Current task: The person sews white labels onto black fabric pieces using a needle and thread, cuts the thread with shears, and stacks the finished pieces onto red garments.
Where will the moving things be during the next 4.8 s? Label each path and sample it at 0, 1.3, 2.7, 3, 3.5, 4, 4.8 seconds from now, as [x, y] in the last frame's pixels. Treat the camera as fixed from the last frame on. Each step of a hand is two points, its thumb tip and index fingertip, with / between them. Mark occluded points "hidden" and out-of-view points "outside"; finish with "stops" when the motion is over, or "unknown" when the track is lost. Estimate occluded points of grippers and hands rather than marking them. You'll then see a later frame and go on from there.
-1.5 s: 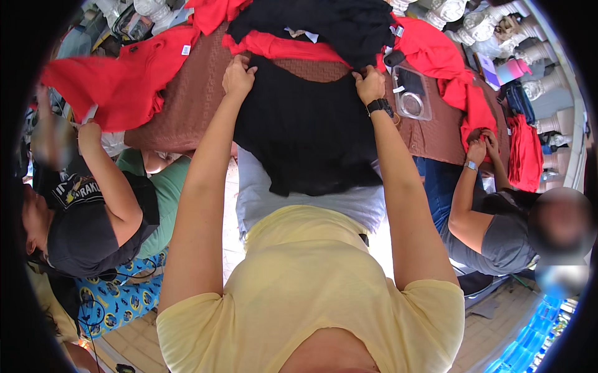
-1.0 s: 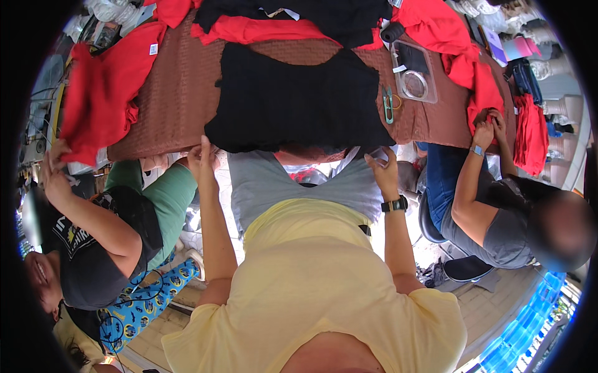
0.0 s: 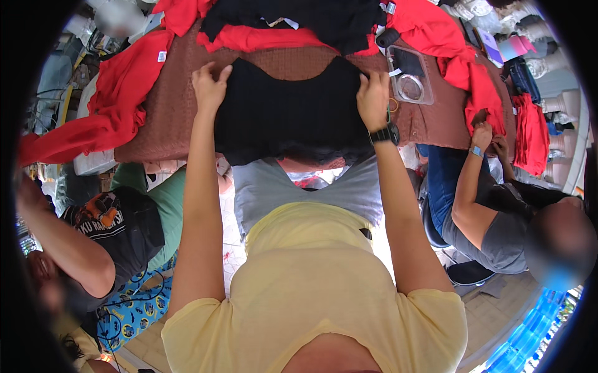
white notched card template: hidden hidden hidden hidden hidden [389, 29] [294, 80]
left hand: [229, 70]/[214, 65] [342, 79]/[342, 55] [275, 75]/[268, 55] [340, 76]/[346, 62] [342, 77]/[347, 62] [346, 76]/[352, 62] [296, 87]/[290, 78]
right hand: [362, 79]/[369, 74] [349, 63]/[351, 56] [342, 79]/[343, 62] [349, 76]/[351, 60] [369, 41]/[379, 25] [388, 19]/[400, 16] [308, 129]/[309, 113]

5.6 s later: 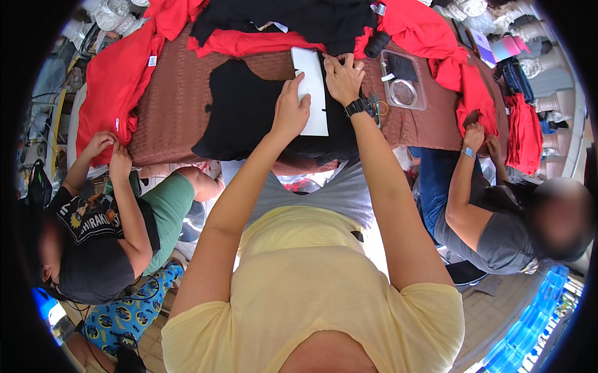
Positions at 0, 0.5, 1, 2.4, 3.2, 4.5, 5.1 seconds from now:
left hand: [306, 97]/[302, 76] [292, 95]/[283, 80] [320, 125]/[303, 90] [303, 117]/[298, 96] [303, 126]/[298, 101] [297, 131]/[297, 99] [300, 142]/[303, 112]

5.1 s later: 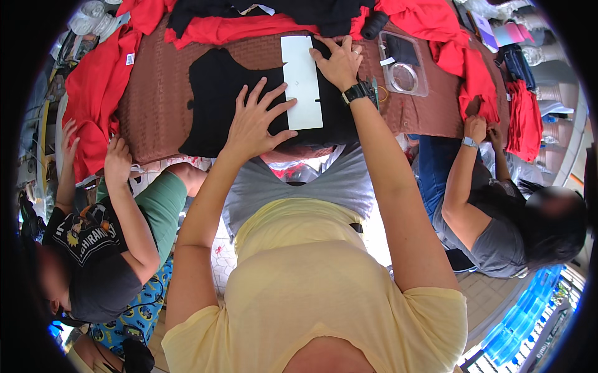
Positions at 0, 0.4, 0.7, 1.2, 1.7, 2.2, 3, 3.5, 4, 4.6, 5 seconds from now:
right hand: [312, 52]/[319, 39] [312, 52]/[319, 39] [312, 51]/[319, 38] [312, 51]/[319, 38] [403, 40]/[400, 32] [389, 50]/[385, 43] [389, 45]/[393, 38] [341, 90]/[336, 81] [325, 97]/[321, 89] [323, 100]/[324, 97] [322, 98]/[326, 94]

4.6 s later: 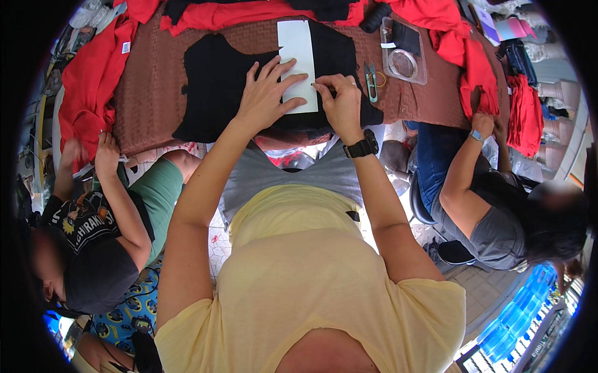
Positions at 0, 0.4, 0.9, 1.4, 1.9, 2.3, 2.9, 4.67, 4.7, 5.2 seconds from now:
small white tape strip: [388, 46] [388, 46] [388, 46] [388, 46] [388, 46] [382, 48] [347, 49] [316, 86] stops
right hand: [319, 85]/[320, 82] [318, 83]/[322, 79] [318, 82]/[327, 77] [319, 83]/[327, 77] [388, 42]/[394, 43] [383, 45]/[385, 44] [354, 53]/[355, 48] [320, 83]/[316, 78] [320, 83]/[315, 78] [331, 86]/[332, 68]

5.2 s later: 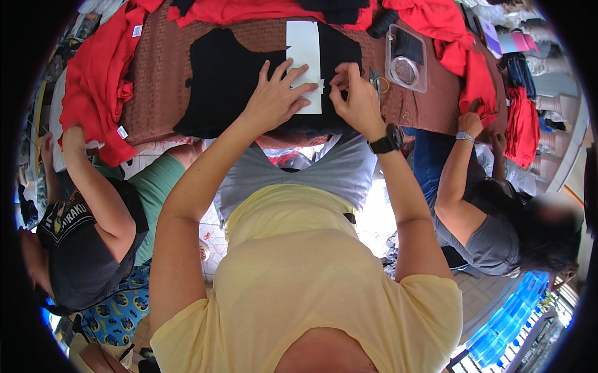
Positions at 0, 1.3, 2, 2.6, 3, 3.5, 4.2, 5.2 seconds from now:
white notched card template: [304, 67] [305, 65] [302, 63] outside outside [368, 17] [373, 14] [373, 14]
right hand: [336, 88]/[339, 71] [323, 103]/[324, 88] [322, 105]/[324, 91] [319, 113]/[319, 93] [316, 117]/[316, 98] [319, 121]/[316, 102] [321, 123]/[319, 106] [339, 111]/[339, 95]

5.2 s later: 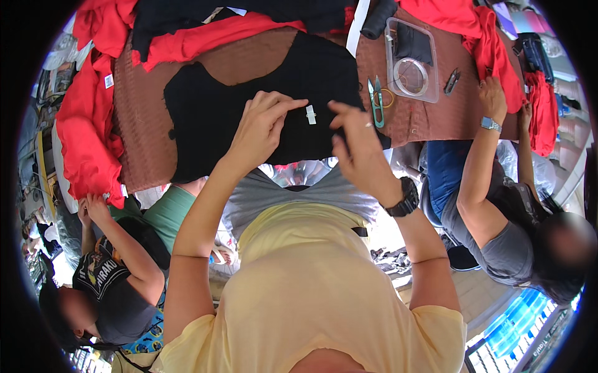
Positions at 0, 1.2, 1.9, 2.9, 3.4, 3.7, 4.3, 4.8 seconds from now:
black fabric piece: [271, 119] [271, 119] [271, 119] [271, 119] [271, 119] [271, 119] [265, 128] [198, 75]
small gold label: [311, 115] [311, 115] [311, 115] [311, 115] [311, 115] [311, 115] [297, 116] hidden
small white tape strip: [311, 115] [311, 115] [311, 115] [311, 115] [311, 115] [311, 115] [297, 115] outside
needle with black thread: hidden [430, 45] [393, 95] [429, 165] [380, 157] [328, 61] [341, 98] hidden
left hand: [283, 117]/[303, 105] [320, 137]/[317, 113] [322, 144]/[329, 112] [220, 214]/[225, 216] [232, 197]/[232, 196] [259, 85]/[249, 70] [246, 61]/[238, 57] unknown
right hand: [337, 142]/[335, 124] [427, 47]/[433, 43] [397, 105]/[400, 96] [447, 177]/[444, 169] [386, 163]/[386, 154] [333, 80]/[335, 75] [346, 102]/[352, 103] outside

